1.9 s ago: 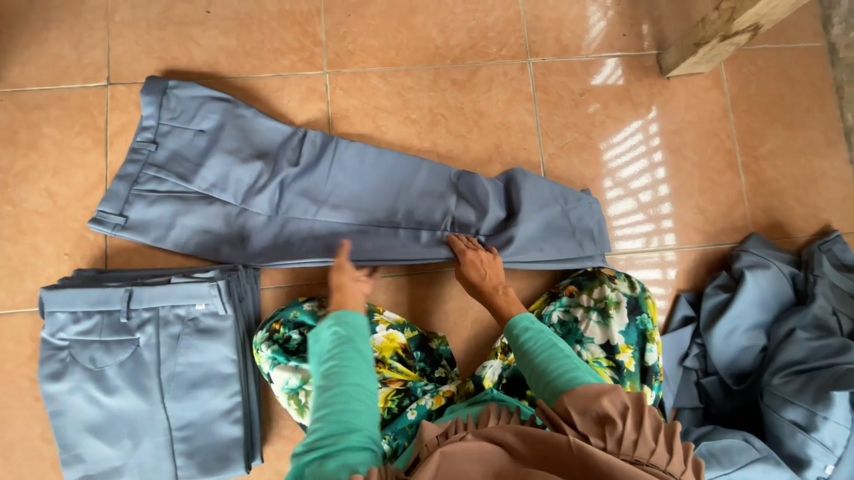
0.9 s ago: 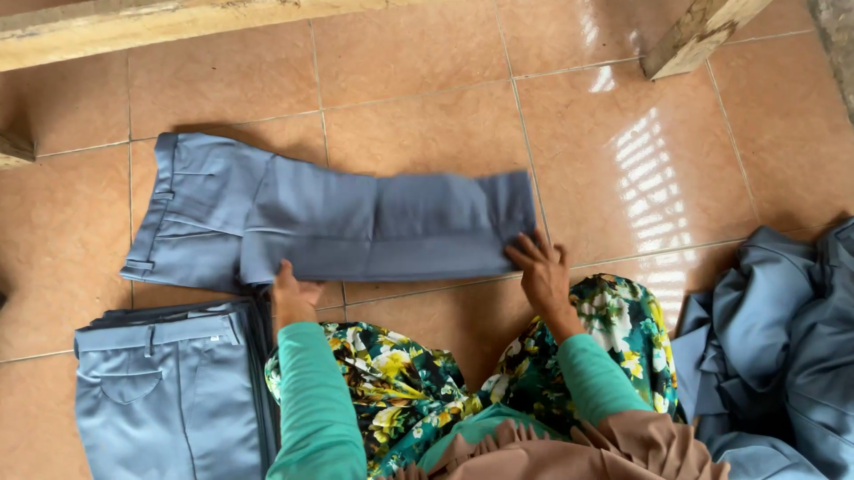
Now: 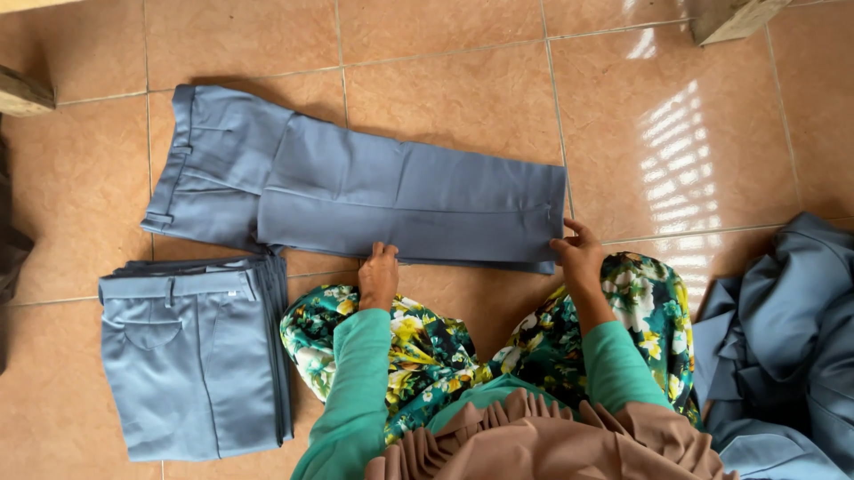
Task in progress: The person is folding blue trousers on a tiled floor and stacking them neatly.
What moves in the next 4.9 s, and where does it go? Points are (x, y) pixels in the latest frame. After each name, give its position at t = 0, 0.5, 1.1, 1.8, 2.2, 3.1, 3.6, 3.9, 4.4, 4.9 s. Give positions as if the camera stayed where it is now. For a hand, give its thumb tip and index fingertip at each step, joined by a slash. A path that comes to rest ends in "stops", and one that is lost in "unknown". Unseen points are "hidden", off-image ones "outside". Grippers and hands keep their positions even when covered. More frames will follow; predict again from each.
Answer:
blue trousers: (350, 188) (351, 187) (351, 191) (349, 190) (390, 201) (367, 196) (357, 193) (356, 193) (364, 192) (383, 191)
left hand: (393, 261)/(394, 255) (401, 260)/(394, 245) (394, 264)/(391, 259) (390, 250)/(385, 226) (485, 258)/(487, 233) (417, 241)/(404, 225) (381, 235)/(372, 232) (370, 231)/(369, 232) (379, 239)/(374, 230) (430, 223)/(428, 205)
right hand: (553, 242)/(565, 221) (558, 218)/(562, 199) (550, 253)/(559, 236) (529, 238)/(550, 225) (618, 229)/(625, 198) (520, 229)/(527, 213) (524, 236)/(535, 223) (524, 236)/(536, 223) (528, 233)/(541, 232) (533, 216)/(544, 192)

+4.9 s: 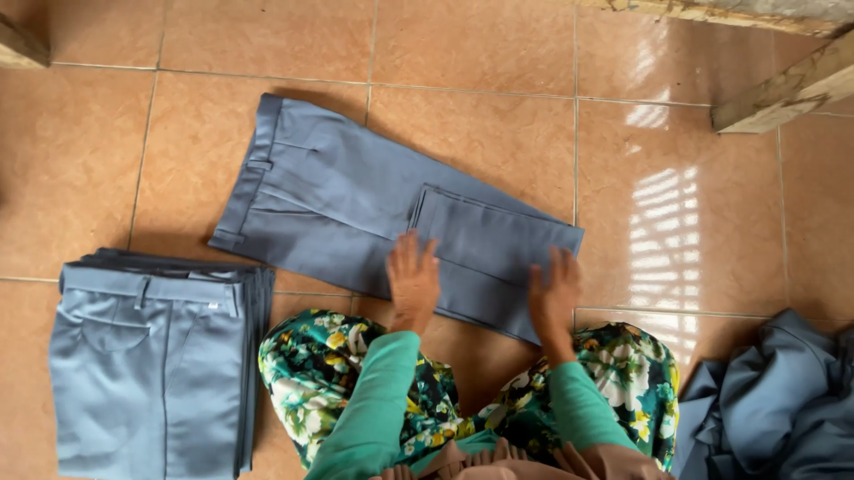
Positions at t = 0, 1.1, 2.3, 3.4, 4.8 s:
blue trousers: (391, 217) (392, 221) (471, 260) (466, 260) (464, 255)
left hand: (435, 259)/(436, 240) (422, 261)/(422, 230) (405, 262)/(412, 258) (437, 288)/(420, 262) (418, 286)/(413, 259)
right hand: (538, 268)/(553, 247) (554, 270)/(574, 248) (468, 302)/(478, 262) (466, 291)/(467, 271) (448, 260)/(448, 230)

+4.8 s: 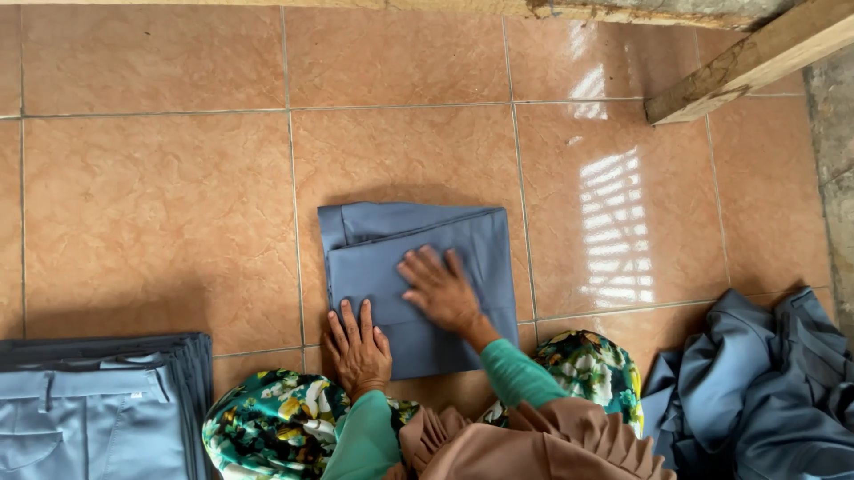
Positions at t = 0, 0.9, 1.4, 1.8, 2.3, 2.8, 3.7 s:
blue trousers: (419, 288) (418, 289) (429, 291) (351, 348) (403, 305) (407, 302) outside
left hand: (374, 328)/(365, 301) (366, 322)/(355, 298) (377, 322)/(342, 315) (336, 403)/(286, 374) (440, 370)/(441, 401) (422, 363)/(402, 353) outside
right hand: (403, 295)/(398, 265) (463, 324)/(473, 292) (448, 393)/(462, 332) (443, 382)/(429, 346) (452, 364)/(457, 353) (458, 348)/(451, 346) (54, 360)/(88, 306)

